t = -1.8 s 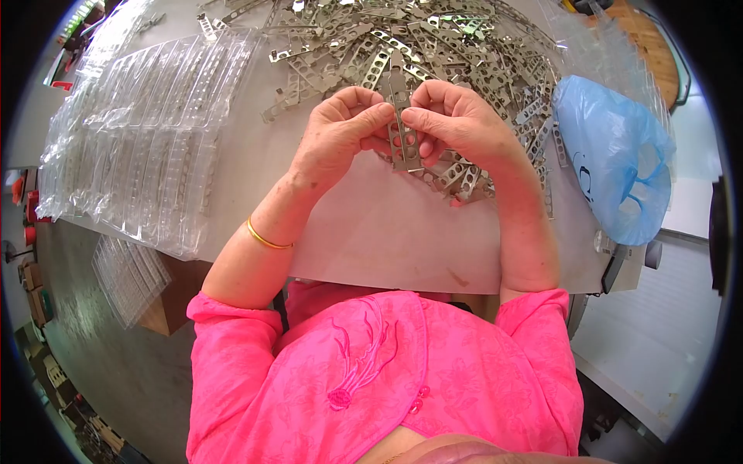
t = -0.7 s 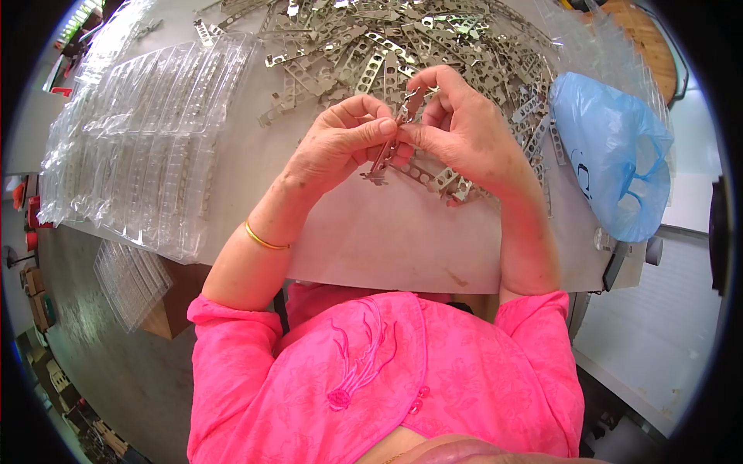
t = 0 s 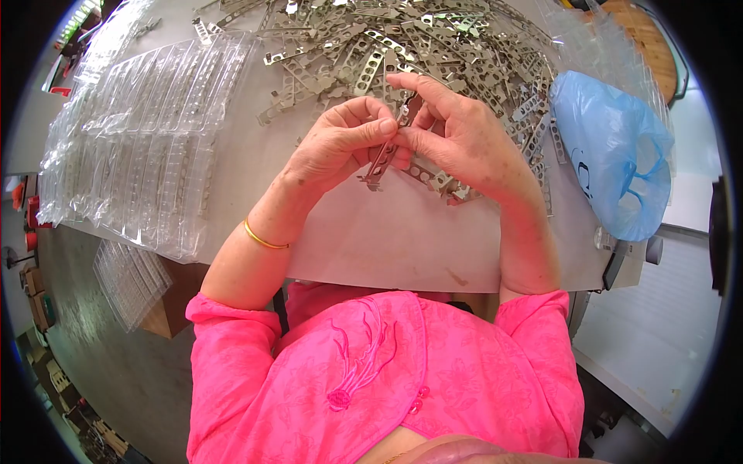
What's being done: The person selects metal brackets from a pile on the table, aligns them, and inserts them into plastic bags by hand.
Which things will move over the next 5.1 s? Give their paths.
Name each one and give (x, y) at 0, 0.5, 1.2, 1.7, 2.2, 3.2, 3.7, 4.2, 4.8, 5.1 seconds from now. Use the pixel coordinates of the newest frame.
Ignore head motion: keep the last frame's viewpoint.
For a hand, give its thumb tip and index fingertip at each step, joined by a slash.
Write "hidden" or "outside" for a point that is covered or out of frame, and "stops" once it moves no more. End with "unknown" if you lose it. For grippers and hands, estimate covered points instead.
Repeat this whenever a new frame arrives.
stack of perforated metal brackets: (391, 139) (394, 143) (401, 133) (400, 119) (405, 115) (405, 115) (405, 115) (405, 131) (381, 103) (398, 123)
small clear plastic bag: hidden hidden hidden hidden hidden hidden (675, 153) (655, 113) (474, 92) (471, 99)
left hand: (388, 119)/(390, 123) (391, 119)/(393, 128) (409, 140)/(412, 146) (402, 131)/(403, 144) (403, 127)/(405, 142) (403, 127)/(404, 143) (404, 128)/(406, 143) (407, 129)/(417, 141) (382, 109)/(389, 123) (399, 118)/(417, 126)
right hand: (407, 136)/(400, 89) (412, 132)/(411, 125) (426, 122)/(431, 115) (564, 65)/(563, 64) (646, 145)/(642, 146) (638, 128)/(636, 126) (672, 152)/(668, 156) (685, 142)/(674, 132) (524, 90)/(519, 95) (507, 100)/(504, 106)

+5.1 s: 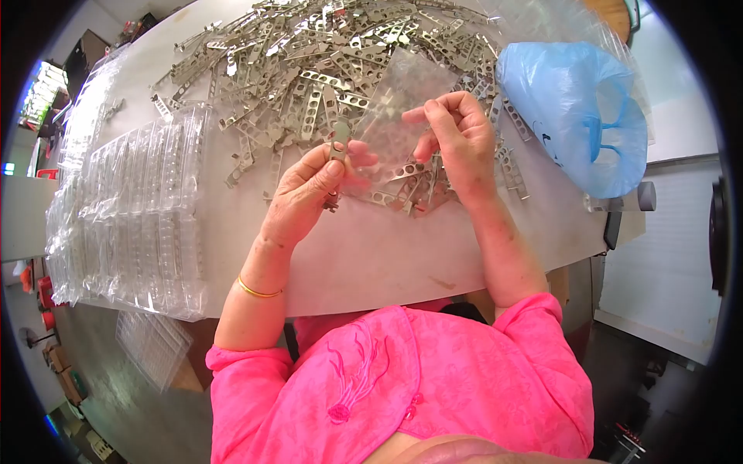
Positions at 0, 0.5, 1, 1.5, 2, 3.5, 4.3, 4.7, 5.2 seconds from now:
stack of perforated metal brackets: (337, 161) (340, 175) (334, 154) (338, 158) (340, 161) (362, 188) (343, 174) (344, 163) (351, 174)
small clear plastic bag: (398, 116) (379, 157) (406, 130) (406, 130) (400, 137) (429, 132) (384, 120) (388, 111) (399, 121)
left hand: (335, 157)/(356, 158) (344, 164)/(357, 173) (331, 158)/(348, 171) (336, 161)/(350, 174) (342, 165)/(356, 176) (365, 190)/(381, 161) (347, 175)/(354, 179) (347, 169)/(351, 175) (353, 172)/(355, 178)
right hand: (434, 104)/(435, 110) (392, 151)/(389, 148) (432, 114)/(426, 121) (431, 121)/(429, 127) (409, 133)/(408, 136) (420, 126)/(416, 141) (399, 178)/(404, 169) (625, 430)/(598, 401) unknown

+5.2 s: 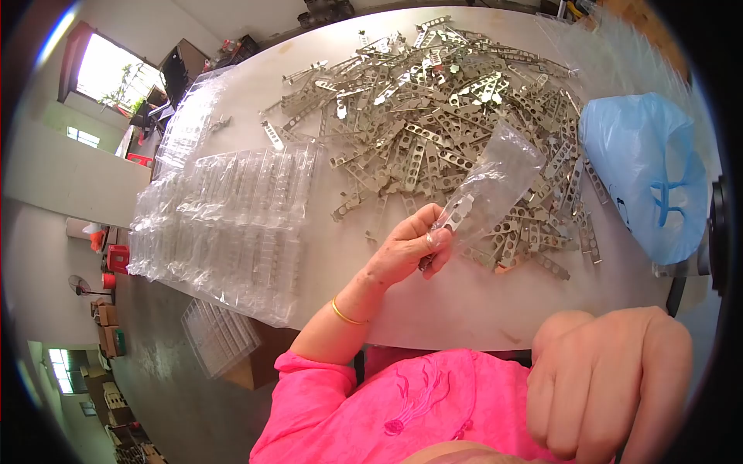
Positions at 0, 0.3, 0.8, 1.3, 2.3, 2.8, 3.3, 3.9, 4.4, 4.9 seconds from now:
stack of perforated metal brackets: (446, 229) (446, 230) (443, 227) (409, 200) (455, 219) (458, 232) stops
small clear plastic bag: (490, 186) (493, 186) (487, 179) (429, 145) (496, 163) (497, 194) (480, 189) (475, 210) (469, 217) (468, 221)
left hand: (448, 227)/(449, 232) (448, 230)/(450, 233) (444, 226)/(446, 231) (409, 199)/(415, 202) (451, 230)/(449, 210) (449, 240)/(456, 203) (448, 233)/(451, 222) (448, 235)/(457, 223) (448, 234)/(456, 212) (449, 237)/(461, 217)

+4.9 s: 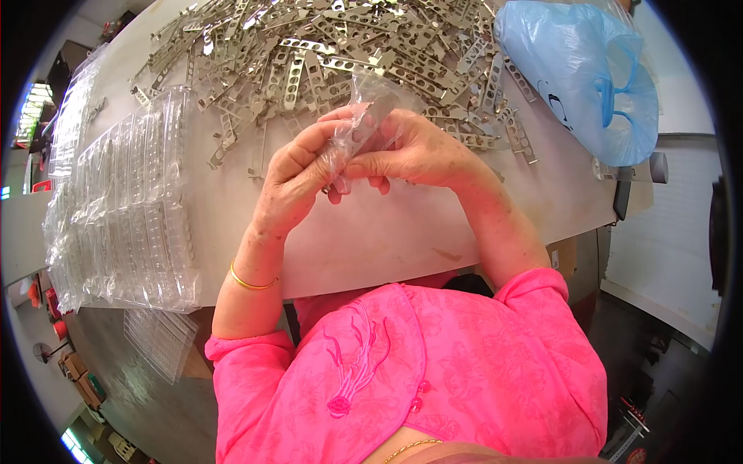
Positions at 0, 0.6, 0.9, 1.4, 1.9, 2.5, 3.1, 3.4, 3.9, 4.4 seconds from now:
stack of perforated metal brackets: (356, 139) (348, 133) (352, 127) (365, 119) (377, 99) (383, 92) (366, 95) (364, 96) (365, 92) (358, 98)
small clear plastic bag: (365, 126) (357, 123) (359, 123) (365, 123) (369, 108) (360, 100) (355, 106) (354, 105) (355, 101) (347, 106)
left hand: (342, 151)/(356, 125) (337, 146)/(350, 125) (337, 144)/(349, 124) (338, 137)/(343, 125) (321, 129)/(323, 128) (303, 121)/(298, 121) (317, 126)/(313, 105) (323, 128)/(317, 111) (314, 121)/(310, 113) (296, 119)/(291, 127)
right hand: (349, 170)/(326, 131) (379, 95)/(367, 87) (370, 107)/(365, 110) (377, 102)/(383, 116) (398, 79)/(401, 95) (411, 64)/(411, 79) (398, 78)/(398, 87) (394, 82)/(391, 86) (397, 76)/(399, 85) (390, 85)/(392, 88)

